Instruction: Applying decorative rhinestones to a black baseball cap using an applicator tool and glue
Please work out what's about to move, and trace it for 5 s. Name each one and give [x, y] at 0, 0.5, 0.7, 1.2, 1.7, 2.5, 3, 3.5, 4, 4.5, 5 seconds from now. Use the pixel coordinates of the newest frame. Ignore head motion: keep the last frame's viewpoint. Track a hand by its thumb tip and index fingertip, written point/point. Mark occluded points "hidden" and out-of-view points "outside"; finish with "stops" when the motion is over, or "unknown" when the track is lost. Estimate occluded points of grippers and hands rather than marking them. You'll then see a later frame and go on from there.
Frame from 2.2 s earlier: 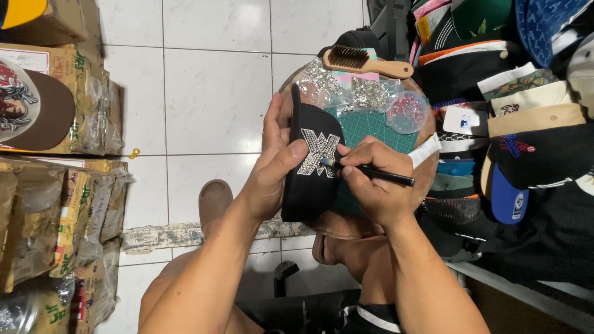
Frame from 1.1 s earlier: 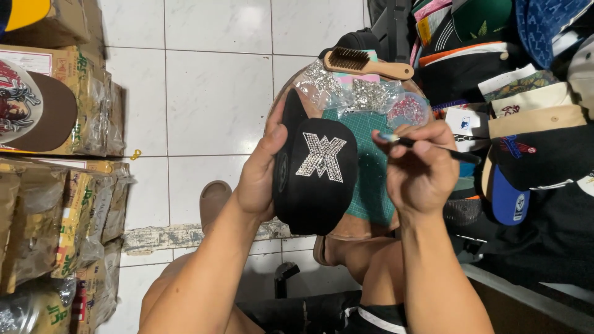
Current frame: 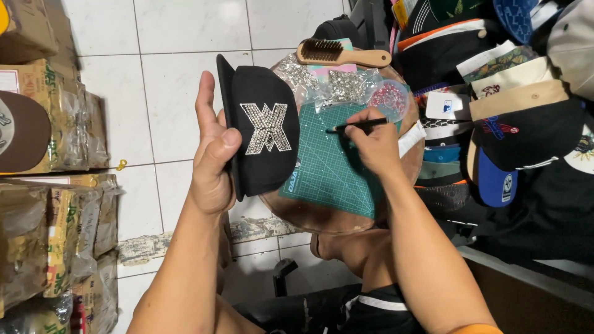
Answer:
black baseball cap with rhinestone logo: [261, 130] [254, 131] [253, 131] [254, 134] [277, 150] [244, 140] [238, 138] [243, 135] stops
black rhinestone applicator pen: [357, 125] [339, 120] [336, 121] [343, 118] [362, 136] [438, 124] [401, 139] [394, 131] [353, 146] [349, 146] [394, 144]
small white glue tube cap: [378, 155] [378, 155] [378, 155] [378, 155] [378, 155] [378, 155] [377, 131] stops
left hand: [236, 135]/[210, 75] [231, 139]/[203, 76] [228, 141]/[201, 78] [233, 138]/[203, 79] [244, 136]/[228, 100] [208, 128]/[187, 82] [194, 124]/[176, 78] [205, 122]/[181, 75] [211, 124]/[184, 77] [207, 122]/[181, 77] [213, 123]/[185, 76]
right hand: [350, 128]/[350, 120] [331, 121]/[331, 115] [328, 122]/[328, 116] [333, 119]/[334, 114] [350, 140]/[350, 135] [428, 115]/[416, 113] [393, 147]/[388, 138] [385, 127]/[372, 121] [349, 151]/[340, 145] [346, 146]/[340, 148] [363, 150]/[377, 142]

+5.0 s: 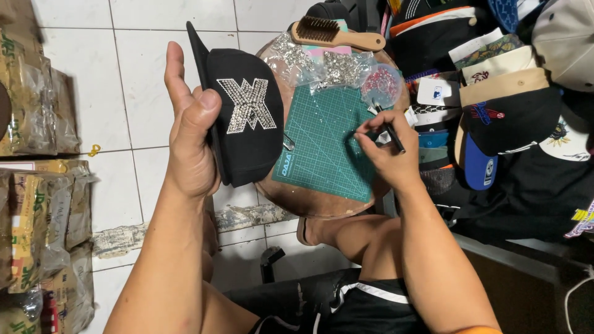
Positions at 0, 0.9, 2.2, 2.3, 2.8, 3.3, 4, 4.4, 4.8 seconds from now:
black baseball cap with rhinestone logo: [241, 114] [242, 113] [247, 114] [247, 114] [268, 128] [292, 141] stops
black rhinestone applicator pen: [389, 127] [388, 126] [369, 138] [369, 138] [402, 127] [370, 142] [352, 147] stops
left hand: [213, 95]/[176, 45] [218, 96]/[177, 42] [223, 97]/[182, 44] [223, 97]/[182, 44] [246, 104]/[208, 58] [278, 115]/[246, 71] [287, 120]/[249, 72] stops
right hand: [357, 133]/[372, 125] [369, 128]/[373, 124] [360, 137]/[355, 139] [360, 137]/[355, 139] [395, 126]/[388, 126] [356, 139]/[352, 140] [334, 141]/[328, 141] stops

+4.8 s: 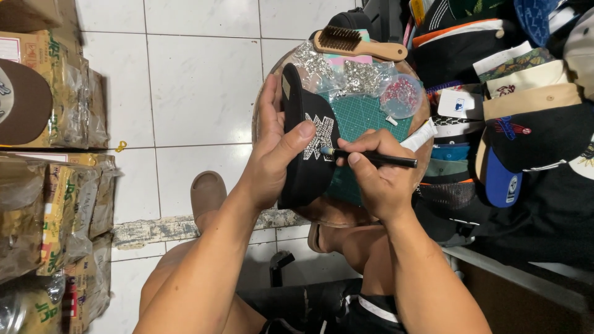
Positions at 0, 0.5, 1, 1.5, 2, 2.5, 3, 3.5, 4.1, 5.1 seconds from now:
black baseball cap with rhinestone logo: [309, 146] [308, 145] [275, 127] [276, 127] [275, 127] [276, 128] [278, 127] [278, 127] [281, 129] [312, 147]
black rhinestone applicator pen: [370, 157] [367, 158] [368, 138] [347, 142] [364, 136] [388, 134] [393, 140] [378, 149] [377, 148] [379, 160]
left hand: [305, 126]/[273, 76] [305, 126]/[271, 78] [253, 103]/[219, 62] [255, 103]/[220, 60] [253, 102]/[219, 61] [254, 104]/[221, 61] [259, 104]/[222, 61] [262, 106]/[224, 62] [264, 108]/[229, 62] [313, 128]/[278, 75]
right hand: [351, 152]/[346, 149] [347, 152]/[343, 149] [351, 145]/[351, 140] [345, 147]/[341, 150] [359, 143]/[356, 141] [361, 144]/[379, 139] [374, 136]/[370, 133] [370, 150]/[369, 151] [370, 148]/[368, 150] [364, 154]/[365, 154]

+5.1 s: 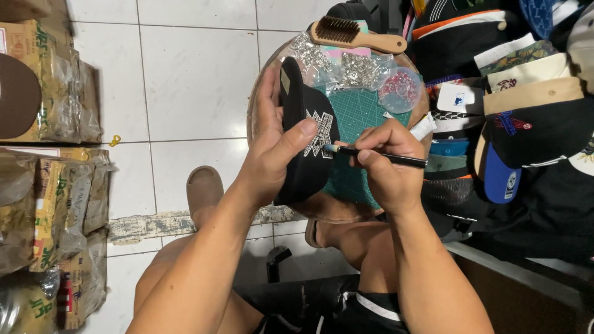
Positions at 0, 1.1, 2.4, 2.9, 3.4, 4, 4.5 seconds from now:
black baseball cap with rhinestone logo: [307, 142] [307, 142] [237, 110] [232, 110] [243, 114] stops
black rhinestone applicator pen: [376, 156] [374, 156] [311, 188] [362, 153] [393, 159] [340, 169] [334, 156]
left hand: [308, 123]/[273, 67] [306, 122]/[271, 68] [200, 87]/[164, 40] [191, 86]/[155, 37] [210, 91]/[173, 43] [212, 91]/[173, 42] [209, 92]/[168, 43]
right hand: [361, 150]/[363, 150] [360, 149]/[362, 147] [316, 190]/[310, 199] [358, 153]/[354, 156] [377, 147]/[389, 151] [323, 171]/[323, 166] [335, 158]/[327, 158]

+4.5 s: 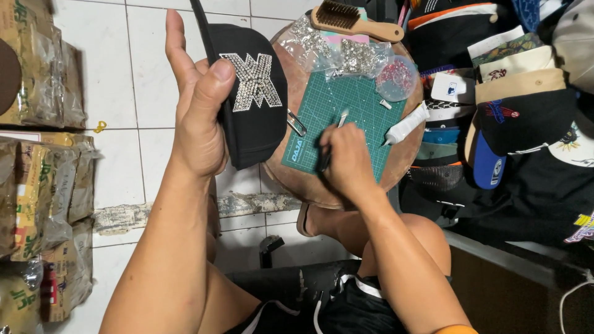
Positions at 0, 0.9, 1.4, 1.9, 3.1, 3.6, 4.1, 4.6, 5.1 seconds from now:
black baseball cap with rhinestone logo: [248, 92] [254, 94] [255, 94] [261, 95] [311, 123] [311, 118] stops
black rhinestone applicator pen: [333, 142] [393, 130] [372, 132] [370, 132] [381, 147] [373, 148] [375, 148] [370, 149] [369, 149]
left hand: [221, 65]/[173, 16] [232, 70]/[184, 16] [233, 71]/[184, 17] [243, 74]/[192, 18] [316, 110]/[277, 48] stops
right hand: [334, 144]/[326, 144] [379, 122]/[379, 113] [366, 128]/[366, 132] [363, 130]/[364, 134] [361, 140]/[363, 141] [352, 140]/[353, 140] [354, 138]/[357, 140] [349, 140]/[350, 141] [348, 140]/[348, 141]

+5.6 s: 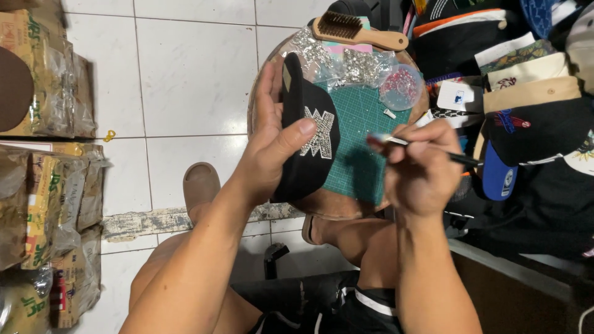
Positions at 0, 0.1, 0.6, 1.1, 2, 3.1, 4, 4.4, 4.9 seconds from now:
black baseball cap with rhinestone logo: [307, 135] [303, 133] [287, 124] [282, 124] [265, 115] [261, 112] [257, 108] stops
black rhinestone applicator pen: [429, 150] [458, 145] [374, 192] [363, 190] [384, 135] [381, 145] [311, 176] [316, 163] [370, 155]
left hand: [306, 121]/[270, 62] [298, 121]/[261, 60] [274, 108]/[228, 47] [270, 107]/[224, 46] [244, 93]/[202, 42] [241, 93]/[195, 40] [242, 92]/[193, 33] [239, 94]/[190, 37] [237, 93]/[188, 33]
right hand: [412, 147]/[412, 144] [443, 136]/[437, 131] [380, 208]/[365, 197] [369, 205]/[364, 199] [369, 128]/[368, 121] [362, 135]/[371, 131] [299, 171]/[300, 176] [313, 166]/[310, 169] [353, 148]/[346, 140]

